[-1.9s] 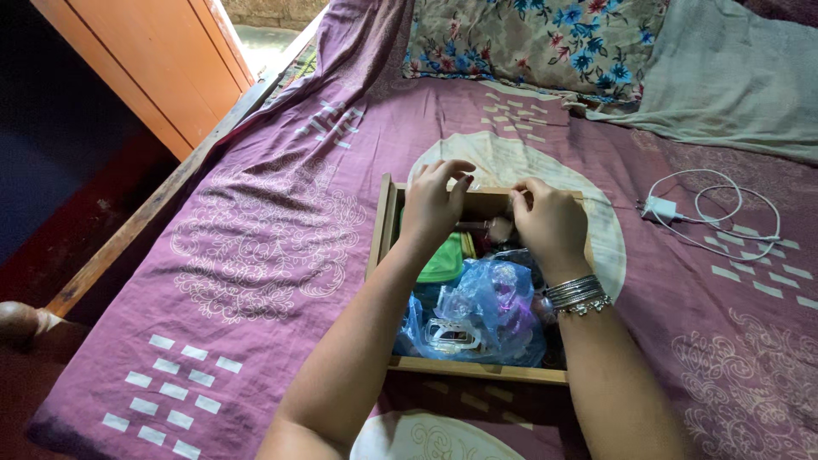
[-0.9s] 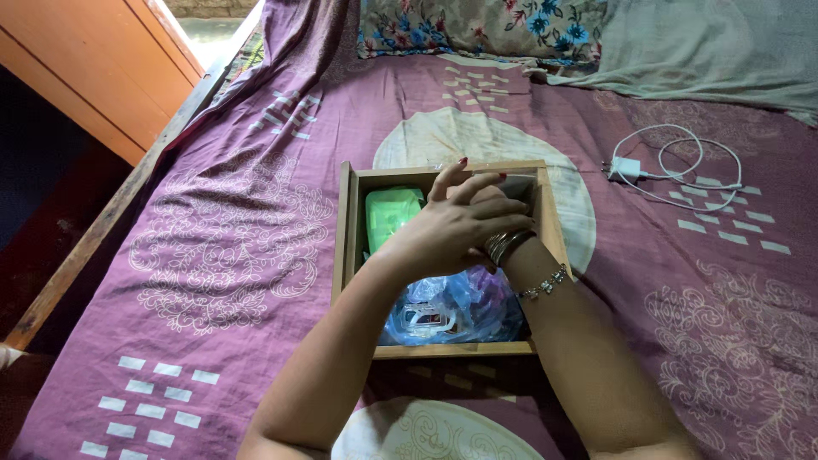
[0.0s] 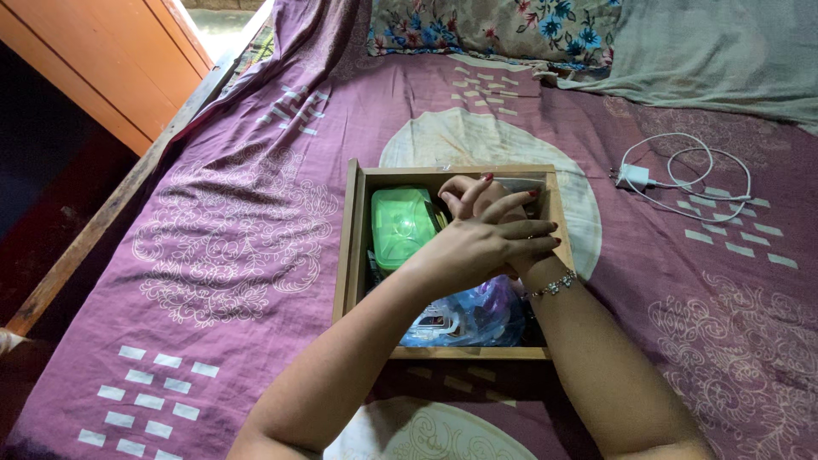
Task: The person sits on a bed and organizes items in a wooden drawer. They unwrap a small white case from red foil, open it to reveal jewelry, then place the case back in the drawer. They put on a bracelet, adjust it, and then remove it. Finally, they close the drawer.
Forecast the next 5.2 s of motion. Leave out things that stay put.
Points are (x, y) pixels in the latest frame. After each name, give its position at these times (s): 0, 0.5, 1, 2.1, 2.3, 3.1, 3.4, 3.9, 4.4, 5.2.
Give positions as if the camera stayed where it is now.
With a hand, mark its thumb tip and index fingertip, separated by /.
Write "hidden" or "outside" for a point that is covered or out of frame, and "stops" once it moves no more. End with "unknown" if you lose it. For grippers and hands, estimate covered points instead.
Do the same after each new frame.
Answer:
stack of silver bangles: hidden hidden (520, 249) (503, 245) (499, 247) (500, 251) (505, 256) (508, 262) (517, 260) (524, 257)
thin beaded chain bracelet: (553, 286) (526, 278) (562, 291) (562, 297) (559, 305) (557, 316) (561, 319) (563, 325) (570, 327) (581, 322)
left hand: (501, 246)/(521, 228) (425, 239)/(406, 222) (496, 233)/(414, 166) (524, 260)/(493, 222) (520, 263)/(495, 222) (510, 272)/(497, 223) (513, 275)/(499, 227) (515, 279)/(505, 222) (522, 284)/(505, 228) (529, 280)/(521, 228)
right hand: (440, 214)/(443, 203) (406, 222)/(405, 213) (549, 143)/(529, 144) (569, 143)/(557, 140) (569, 149)/(552, 145) (598, 152)/(576, 155) (580, 158)/(557, 171) (631, 165)/(576, 166) (610, 157)/(582, 158) (668, 151)/(635, 154)

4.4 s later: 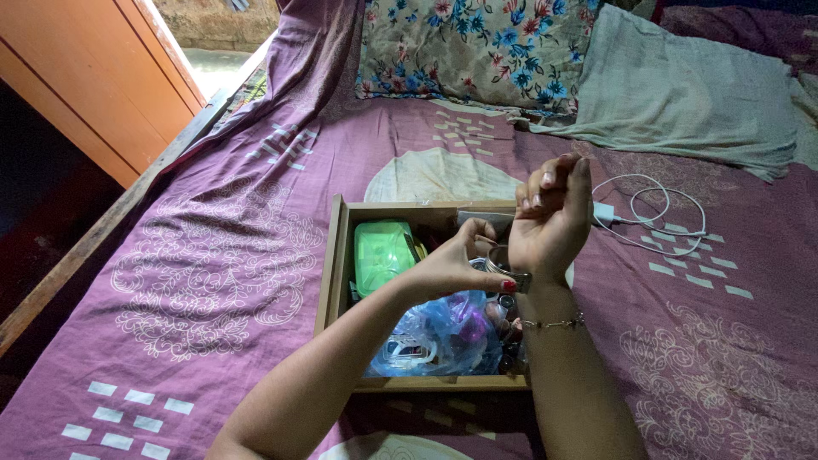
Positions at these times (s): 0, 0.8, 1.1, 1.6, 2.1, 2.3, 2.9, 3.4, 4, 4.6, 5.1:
stack of silver bangles: (505, 264) (508, 259) (442, 202) hidden hidden hidden hidden hidden (409, 233) stops
thin beaded chain bracelet: (551, 323) (562, 320) (560, 319) (524, 295) (509, 278) (510, 269) (503, 256) (496, 241) (530, 243) (522, 233) (527, 237)
left hand: (509, 286)/(494, 236) (514, 281)/(509, 235) (470, 216)/(443, 157) (447, 218)/(439, 164) (493, 296)/(529, 269) (492, 261)/(520, 214) (478, 255)/(513, 233) (479, 251)/(460, 235) (491, 258)/(468, 249) (487, 237)/(482, 232) (479, 236)/(483, 231)
right hand: (586, 166)/(562, 167) (639, 163)/(608, 163) (642, 176)/(599, 173) (490, 157)/(477, 169) (435, 192)/(437, 177) (438, 198)/(440, 183) (418, 210)/(422, 200) (493, 158)/(480, 155) (555, 150)/(540, 145) (554, 144)/(536, 142) (559, 136)/(536, 140)

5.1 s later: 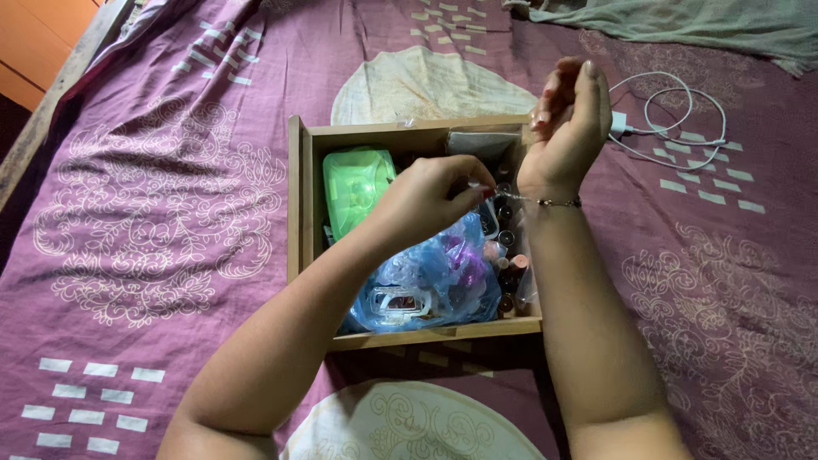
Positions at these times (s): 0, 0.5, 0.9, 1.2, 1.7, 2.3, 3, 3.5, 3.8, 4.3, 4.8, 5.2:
thin beaded chain bracelet: (543, 201) (536, 216) (539, 220) (540, 222) (535, 225) (507, 228) (501, 240) (502, 232) (509, 218) (514, 224) (549, 245) (558, 292)
left hand: (485, 199)/(489, 191) (489, 233)/(500, 226) (497, 238)/(499, 236) (500, 234)/(500, 222) (506, 247)/(491, 238) (469, 238)/(471, 227) (473, 232)/(476, 243) (468, 230)/(468, 240) (465, 219)/(467, 223) (477, 234)/(478, 232) (497, 207)/(506, 190) (369, 307)/(377, 288)
right hand: (594, 69)/(563, 74) (575, 82)/(549, 83) (579, 85)/(551, 88) (578, 84)/(549, 89) (563, 93)/(535, 96) (523, 108)/(497, 111) (491, 128)/(463, 138) (515, 114)/(484, 126) (544, 93)/(514, 101) (561, 91)/(532, 97) (598, 98)/(575, 108) (752, 260)/(742, 261)

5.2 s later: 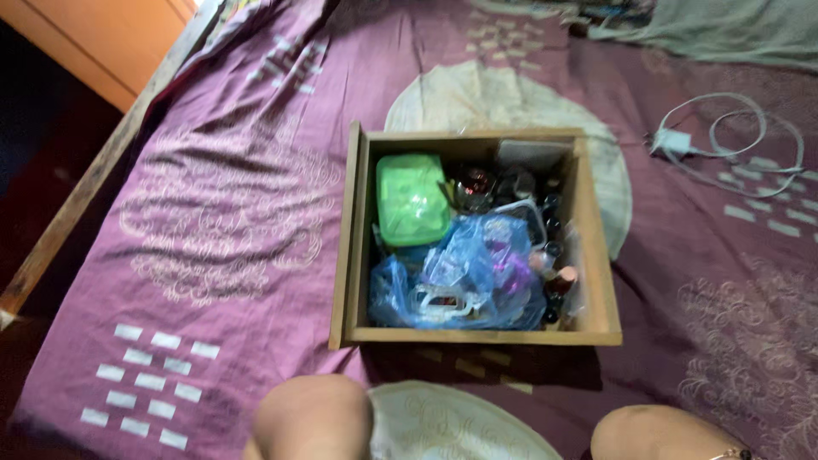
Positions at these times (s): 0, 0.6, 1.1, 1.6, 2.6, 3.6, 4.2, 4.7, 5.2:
dark-framed eyeglasses: hidden (543, 274) (414, 210) (418, 212) (410, 201) (431, 204) hidden hidden hidden
thin beaded chain bracelet: (571, 275) (611, 384) (549, 323) (533, 297) (533, 300) (526, 271) (456, 239) (453, 228) (459, 227)
left hand: (371, 317)/(380, 291) (351, 303)/(349, 289) (348, 220)/(348, 195) (372, 213)/(354, 171) (379, 214)/(370, 169) (373, 210)/(370, 185) (436, 267)/(441, 261) (406, 224)/(404, 219) (431, 254)/(427, 234)
right hand: (773, 217)/(761, 219) (639, 225)/(646, 224) (468, 187)/(466, 179) (459, 207)/(444, 184) (435, 209)/(433, 185) (469, 181)/(460, 171) (437, 85)/(435, 71) (422, 92)/(417, 79) (424, 82)/(421, 67)

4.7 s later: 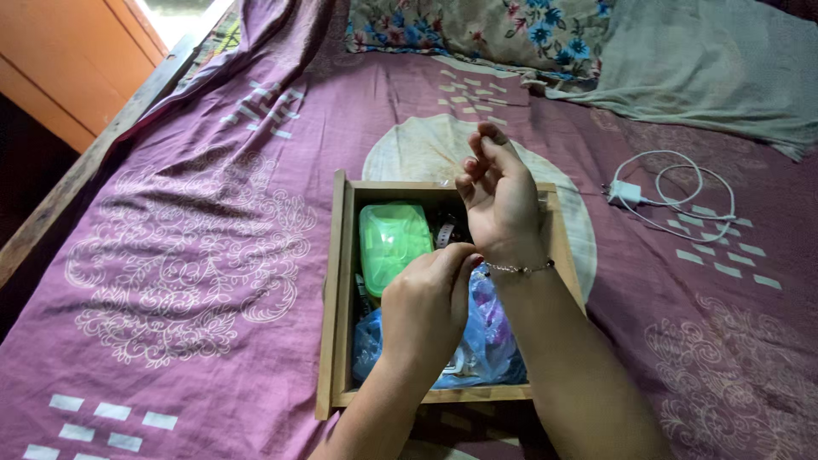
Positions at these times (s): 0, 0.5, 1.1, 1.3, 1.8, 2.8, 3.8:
left hand: (476, 259)/(471, 254) (491, 290)/(488, 271) (481, 258)/(458, 249) (480, 262)/(470, 260) (480, 266)/(473, 259) (470, 266)/(473, 254) (462, 265)/(467, 261)
right hand: (491, 143)/(488, 131) (496, 135)/(494, 122) (493, 133)/(490, 121) (493, 131)/(492, 121) (490, 134)/(489, 124) (488, 142)/(487, 132) (509, 145)/(507, 136)

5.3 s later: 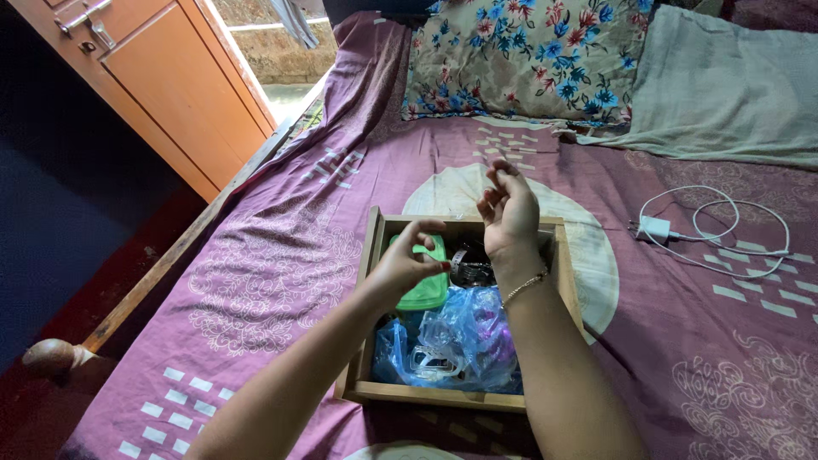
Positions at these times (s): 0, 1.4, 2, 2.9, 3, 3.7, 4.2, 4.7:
wristwatch with dark strap: hidden hidden hidden hidden hidden (483, 255) (499, 267) hidden
left hand: (448, 271)/(443, 231) (379, 195)/(356, 163) (406, 227)/(399, 188) (406, 223)/(403, 193) (402, 223)/(398, 194) (475, 277)/(486, 256) (477, 333)/(485, 284) (486, 327)/(497, 293)
right hand: (502, 174)/(498, 164) (533, 139)/(524, 144) (487, 193)/(477, 180) (480, 239)/(484, 228) (498, 217)/(494, 210) (481, 160)/(485, 159) (484, 211)/(489, 184) (502, 260)/(509, 230)

